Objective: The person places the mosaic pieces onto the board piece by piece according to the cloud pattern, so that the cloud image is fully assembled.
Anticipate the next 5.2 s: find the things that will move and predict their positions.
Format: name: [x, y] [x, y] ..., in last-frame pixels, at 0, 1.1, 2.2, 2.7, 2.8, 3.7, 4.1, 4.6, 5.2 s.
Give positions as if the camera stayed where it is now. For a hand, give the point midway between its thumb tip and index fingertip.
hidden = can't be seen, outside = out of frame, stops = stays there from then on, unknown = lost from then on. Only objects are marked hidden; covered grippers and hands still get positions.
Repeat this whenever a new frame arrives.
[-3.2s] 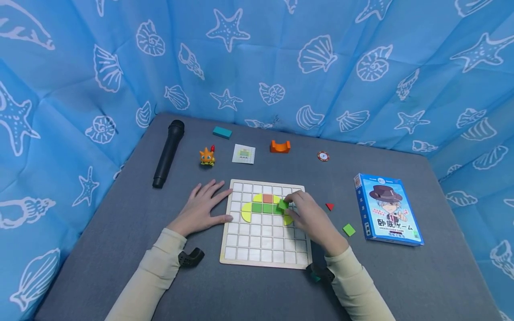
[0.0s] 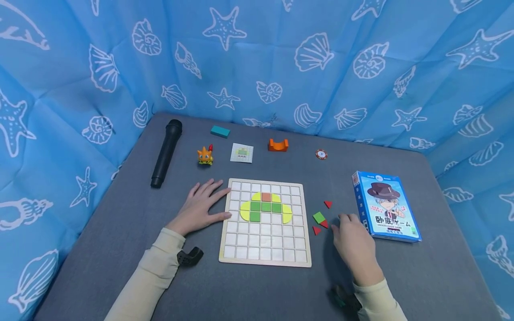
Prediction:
green square tile: hidden [323, 223] [316, 212] [285, 217] [279, 218] [265, 218] stops
right hand: [340, 223] [329, 225] [323, 213] [294, 219] [288, 221] [272, 222] stops

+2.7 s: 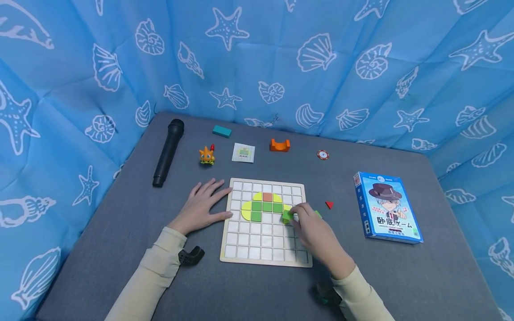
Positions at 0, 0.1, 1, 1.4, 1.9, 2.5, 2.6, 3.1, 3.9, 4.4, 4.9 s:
green square tile: [287, 217] [280, 218] [266, 218] stops
green square tile: [318, 214] [318, 214] [318, 214] [318, 214] [318, 214] [318, 214] [318, 214] [317, 213] [315, 213] [317, 212] [307, 209]
right hand: [295, 219] [289, 222] [273, 222] [272, 222] [271, 221] [273, 221] [279, 218] [314, 211] [320, 214] [322, 213] [311, 211]

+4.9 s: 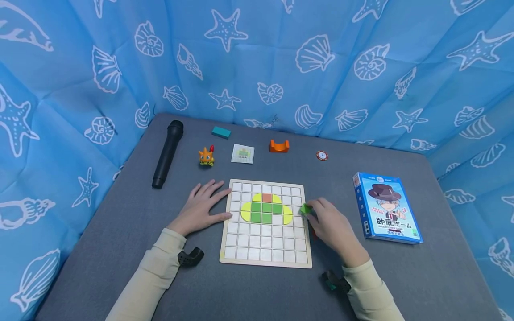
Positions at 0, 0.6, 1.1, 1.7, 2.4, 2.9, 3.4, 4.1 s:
green square tile: [306, 210] [284, 219] [278, 220] stops
right hand: [311, 211] [289, 222] [283, 225] [282, 224] [282, 223] [320, 200] [333, 205] [329, 205]

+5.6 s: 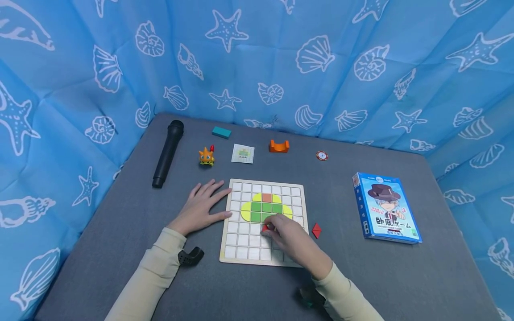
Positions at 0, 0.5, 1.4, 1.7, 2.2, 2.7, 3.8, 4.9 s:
red triangle tile: [265, 228] [258, 229] stops
red triangle tile: [317, 228] [317, 228] [317, 228] [317, 228] [317, 228] hidden [316, 220] [307, 217]
right hand: [269, 231] [261, 231] [258, 231] [258, 231] [262, 231] [304, 223] [318, 224] [315, 218]

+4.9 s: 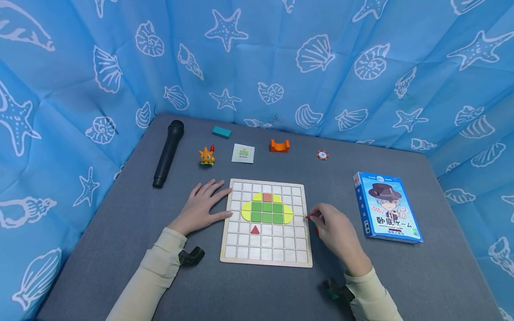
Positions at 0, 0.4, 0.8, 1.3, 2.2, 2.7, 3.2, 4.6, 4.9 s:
red triangle tile: [308, 217] [285, 223] [271, 229] [266, 231] stops
right hand: [315, 217] [294, 223] [277, 230] [272, 231] [270, 231] [271, 231] [273, 231] [323, 227] [325, 227]

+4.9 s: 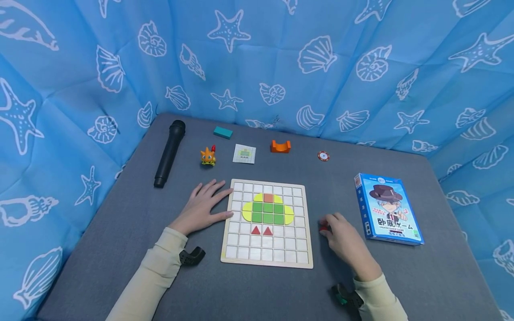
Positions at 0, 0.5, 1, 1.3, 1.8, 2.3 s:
red triangle tile: [324, 228] [316, 219] [286, 230] [280, 231] [277, 233] [277, 233]
right hand: [326, 227] [319, 221] [293, 230] [286, 231] [282, 232] [281, 234]

